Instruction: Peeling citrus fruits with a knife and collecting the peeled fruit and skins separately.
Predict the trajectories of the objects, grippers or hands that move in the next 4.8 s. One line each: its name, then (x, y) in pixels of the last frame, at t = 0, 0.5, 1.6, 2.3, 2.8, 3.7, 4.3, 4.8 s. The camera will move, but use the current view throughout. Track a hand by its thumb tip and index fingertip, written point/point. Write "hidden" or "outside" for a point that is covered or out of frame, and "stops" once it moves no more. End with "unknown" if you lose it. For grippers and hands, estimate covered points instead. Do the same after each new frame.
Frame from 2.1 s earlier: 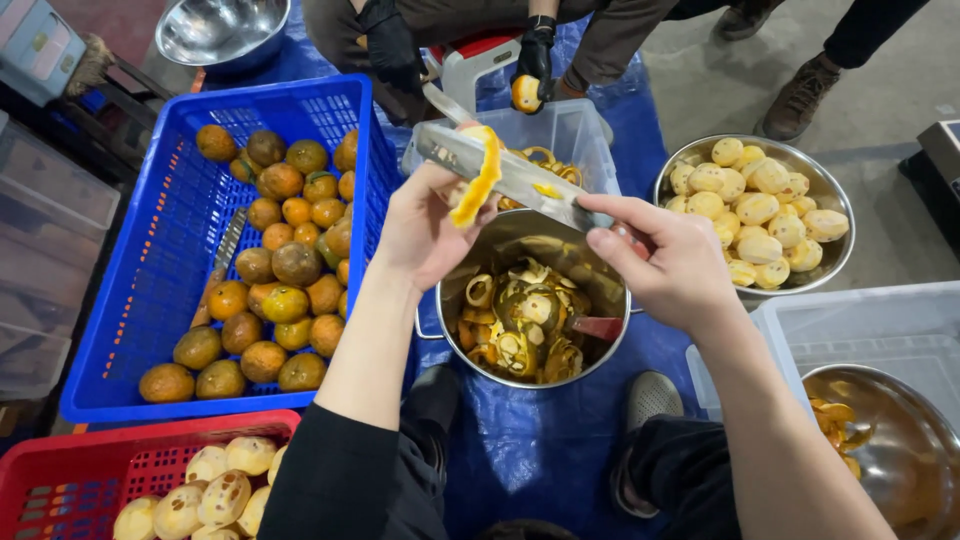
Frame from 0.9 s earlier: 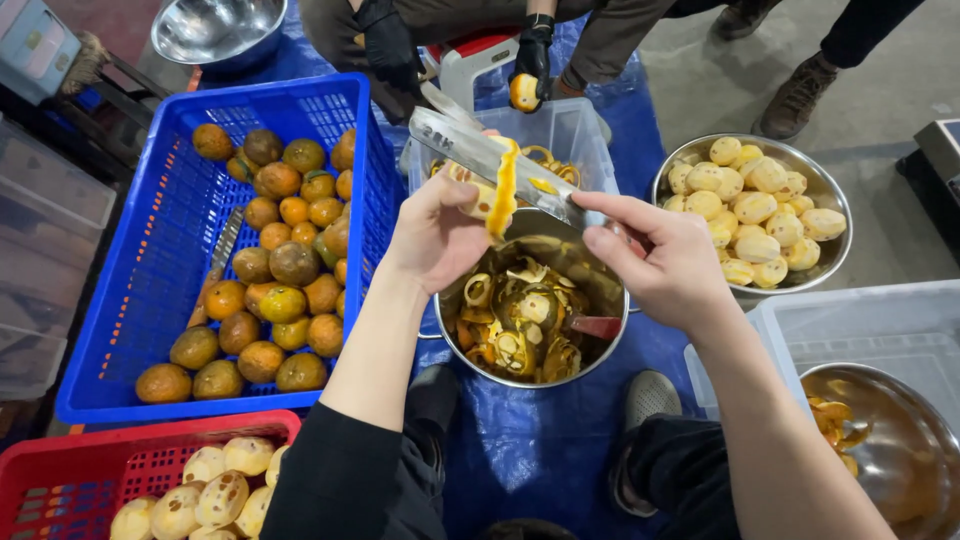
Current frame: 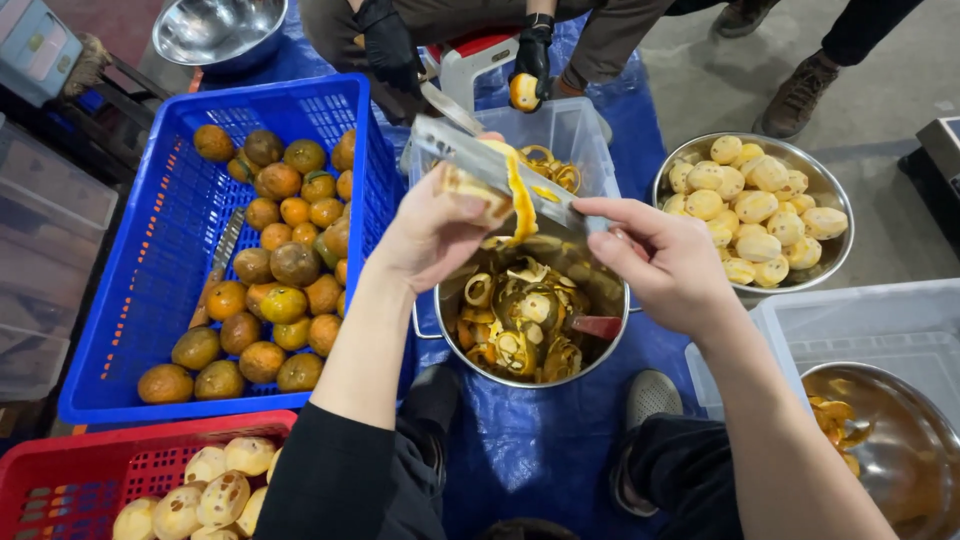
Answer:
knife with red handle: (525, 185) (601, 243) (513, 187) (551, 139) (525, 173) (541, 155) (544, 135) (545, 152)
mostly peeled pale citrus fruit: (480, 180) (466, 165) (473, 165) (502, 168) (517, 171) (471, 157) (535, 188) (496, 182)
left hand: (489, 213)/(504, 142) (443, 135)/(487, 148) (451, 146)/(481, 155) (492, 154)/(511, 153) (513, 170)/(516, 159) (453, 140)/(494, 153) (515, 173)/(535, 168) (468, 146)/(511, 166)
right hand: (597, 236)/(580, 208) (597, 240)/(607, 233) (566, 248)/(558, 211) (595, 215)/(583, 181) (566, 232)/(576, 168) (584, 227)/(578, 187) (595, 206)/(575, 156) (593, 219)/(589, 169)

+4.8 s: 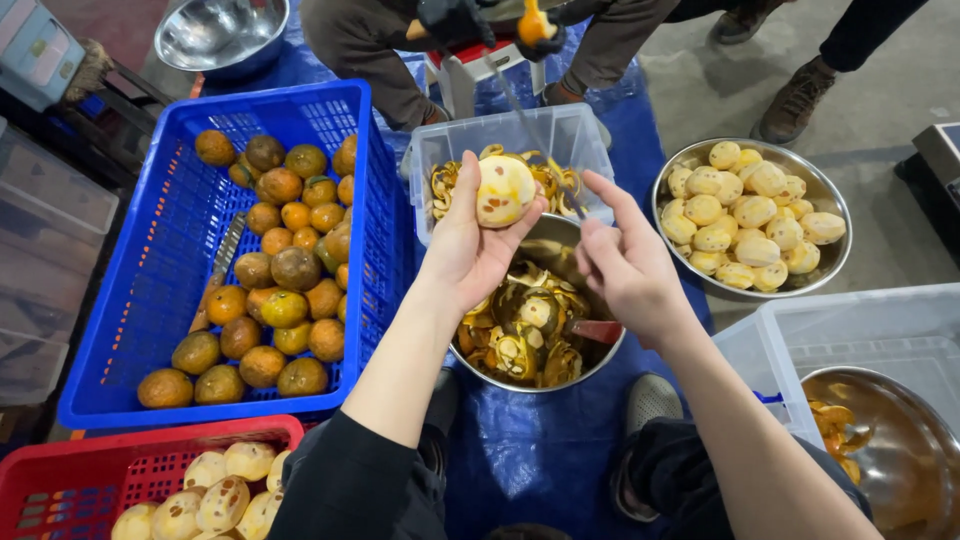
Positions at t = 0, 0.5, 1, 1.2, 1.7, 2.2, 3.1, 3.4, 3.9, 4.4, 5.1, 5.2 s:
knife with red handle: (546, 159) (541, 173) (546, 214) (542, 214) (553, 206) (558, 203) (513, 207) (519, 217) (510, 194) (527, 180) (559, 174) (551, 173)
mostly peeled pale citrus fruit: (501, 191) (369, 215) (254, 531) stops
orange-brown citrus fruit: (302, 380) (302, 380) (302, 380) (302, 380) (319, 376) (295, 348) (502, 199) (504, 200) (525, 216) (531, 219) (496, 208) (495, 208)
left hand: (469, 153)/(512, 172) (364, 195)/(370, 182) (222, 485)/(204, 481) (280, 381)/(262, 361) (310, 396)/(303, 368) (296, 345)/(272, 322) (452, 154)/(489, 181) (459, 153)/(496, 180) (482, 165)/(522, 180) (502, 167)/(529, 188) (468, 155)/(496, 182) (464, 161)/(496, 187)
right hand: (594, 225)/(589, 176) (590, 227)/(596, 181) (573, 262)/(576, 206) (569, 267)/(578, 207) (575, 259)/(587, 198) (582, 257)/(594, 197) (569, 262)/(550, 224) (576, 266)/(560, 236) (565, 247)/(566, 197) (579, 238)/(568, 191) (607, 218)/(587, 203) (598, 223)/(584, 203)

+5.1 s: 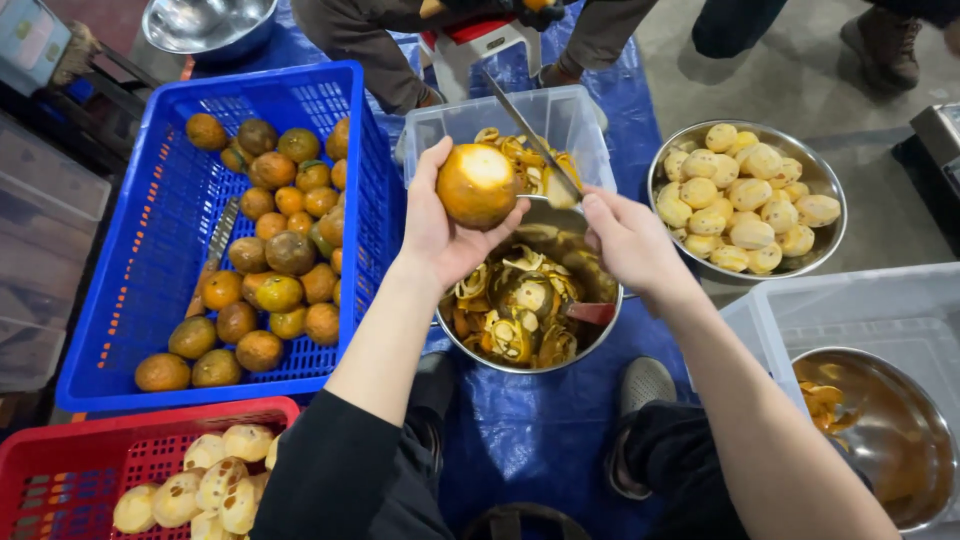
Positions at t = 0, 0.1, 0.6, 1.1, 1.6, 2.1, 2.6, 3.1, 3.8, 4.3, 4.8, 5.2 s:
knife with red handle: (546, 154) (538, 153) (481, 196) (471, 171) (488, 163) (515, 174) (497, 159) (506, 156) (511, 159) (507, 166) (511, 165) (514, 170)
orange-brown citrus fruit: (477, 186) (477, 186) (472, 175) (493, 177) (450, 157) (472, 157) (470, 159) (461, 149) (460, 153) (446, 142) (458, 158) (434, 141)
left hand: (453, 134)/(482, 163) (449, 140)/(483, 168) (429, 138)/(465, 152) (440, 146)/(487, 146) (414, 125)/(455, 141) (439, 122)/(478, 144) (432, 121)/(473, 141) (429, 129)/(461, 134) (423, 125)/(464, 131) (418, 129)/(449, 136) (409, 123)/(466, 144) (394, 127)/(444, 142)
right hand: (594, 198)/(574, 184) (584, 203)/(571, 184) (539, 252)/(521, 215) (529, 231)/(515, 190) (548, 227)/(531, 185) (561, 225)/(540, 191) (549, 226)/(533, 183) (567, 227)/(548, 187) (582, 225)/(558, 189) (578, 230)/(559, 190) (581, 228)/(564, 191) (587, 228)/(569, 192)

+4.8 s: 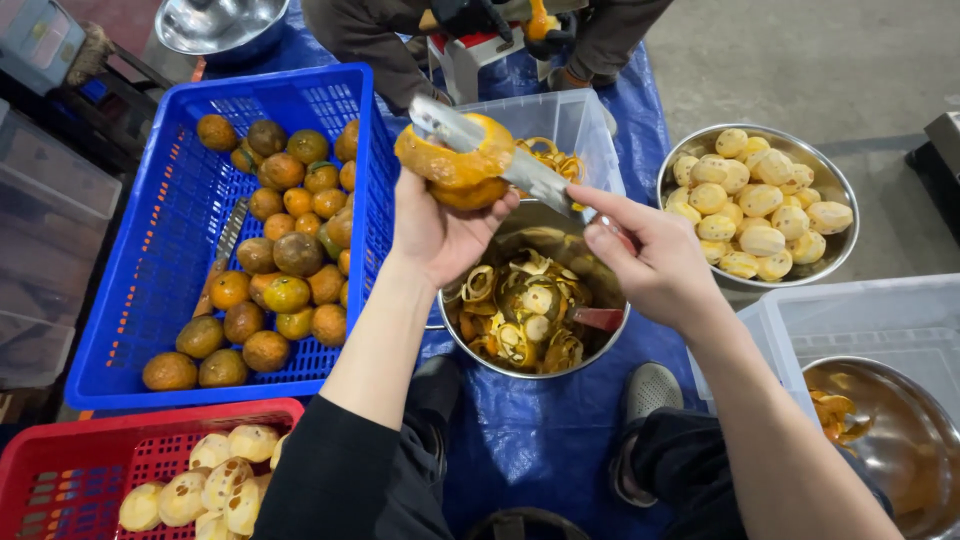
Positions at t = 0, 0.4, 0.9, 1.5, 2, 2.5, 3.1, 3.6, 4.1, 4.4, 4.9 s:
knife with red handle: (522, 170) (525, 175) (526, 163) (517, 161) (519, 161) (515, 156) (588, 197) (517, 170) (488, 179) (509, 185) (514, 179)
orange-brown citrus fruit: (470, 162) (445, 145) (475, 167) (475, 170) (475, 162) (499, 190) (492, 175) (480, 176) (500, 179) (486, 176) (487, 178)
left hand: (420, 127)/(476, 148) (405, 130)/(455, 146) (431, 136)/(490, 153) (436, 143)/(483, 156) (443, 141)/(488, 148) (497, 159)/(522, 176) (483, 152)/(501, 162) (441, 130)/(497, 159) (468, 135)/(511, 163) stops
right hand: (592, 234)/(575, 196) (598, 234)/(580, 197) (595, 228)/(575, 195) (588, 230)/(569, 192) (587, 230)/(568, 191) (589, 227)/(563, 166) (612, 241)/(573, 202) (576, 240)/(561, 194) (560, 232)/(544, 192) (578, 234)/(564, 193) (580, 232)/(568, 193)

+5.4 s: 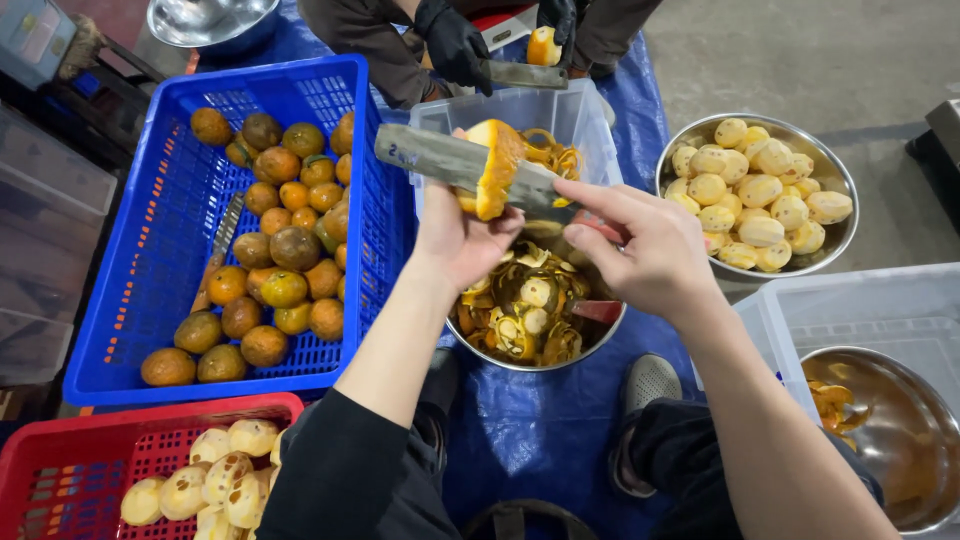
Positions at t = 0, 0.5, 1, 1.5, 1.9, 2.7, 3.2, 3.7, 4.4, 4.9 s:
knife with red handle: (498, 177) (516, 167) (514, 176) (502, 180) (502, 177) (520, 191) (519, 166) (499, 194) (507, 178) (506, 183)
orange-brown citrus fruit: (487, 168) (472, 162) (473, 168) (484, 162) (482, 168) (460, 160) (483, 179) (467, 164) (476, 167) (478, 171)
left hand: (451, 127)/(494, 162) (441, 127)/(486, 147) (453, 109)/(498, 140) (442, 111)/(504, 141) (453, 120)/(492, 153) (429, 109)/(478, 143) (460, 123)/(500, 151) (452, 112)/(498, 141) (456, 117)/(493, 152) (450, 116)/(487, 149)
right hand: (570, 228)/(561, 185) (584, 228)/(572, 183) (587, 228)/(575, 194) (572, 238)/(566, 195) (576, 230)/(569, 193) (588, 237)/(582, 202) (597, 221)/(577, 192) (561, 239)/(555, 203) (585, 228)/(573, 194) (585, 227)/(576, 198)

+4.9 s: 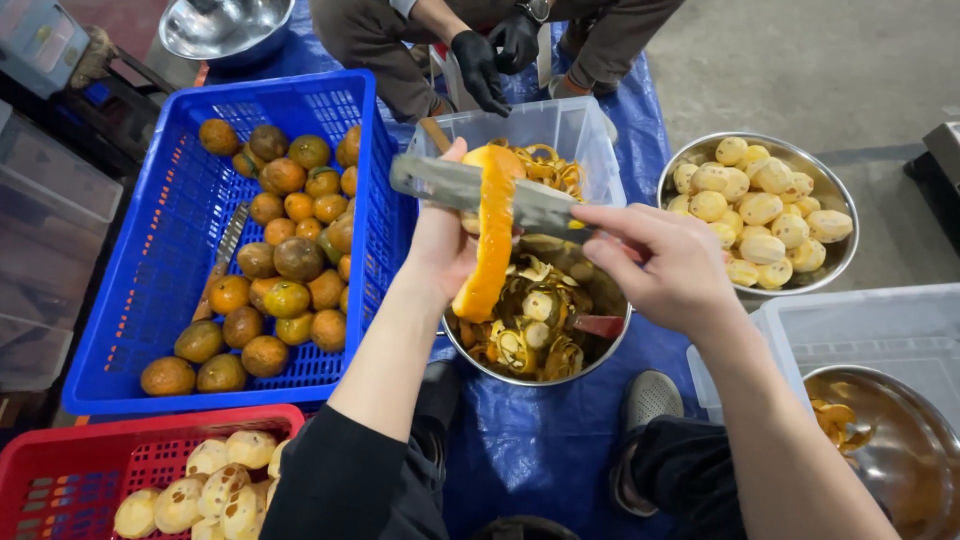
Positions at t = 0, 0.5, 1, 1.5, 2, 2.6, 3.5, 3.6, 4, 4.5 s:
knife with red handle: (514, 199) (517, 195) (509, 195) (518, 189) (516, 187) (513, 198) (518, 210) (535, 200) (530, 185) (513, 208)
orange-brown citrus fruit: (487, 187) (491, 179) (493, 178) (491, 182) (488, 181) (490, 174) (502, 186) (472, 173) (476, 178) (492, 185)
left hand: (461, 134)/(497, 166) (462, 132)/(498, 167) (464, 143)/(496, 159) (455, 142)/(501, 160) (453, 141)/(504, 152) (458, 139)/(504, 149) (467, 153)/(501, 141) (440, 139)/(469, 123) (449, 154)/(474, 123) (449, 144)/(492, 137)
right hand: (592, 244)/(583, 215) (583, 245)/(577, 213) (579, 241)/(575, 210) (592, 239)/(581, 206) (596, 240)/(584, 208) (590, 240)/(583, 210) (595, 240)/(586, 215) (611, 241)/(603, 215) (610, 239)/(596, 209) (597, 244)/(583, 218)

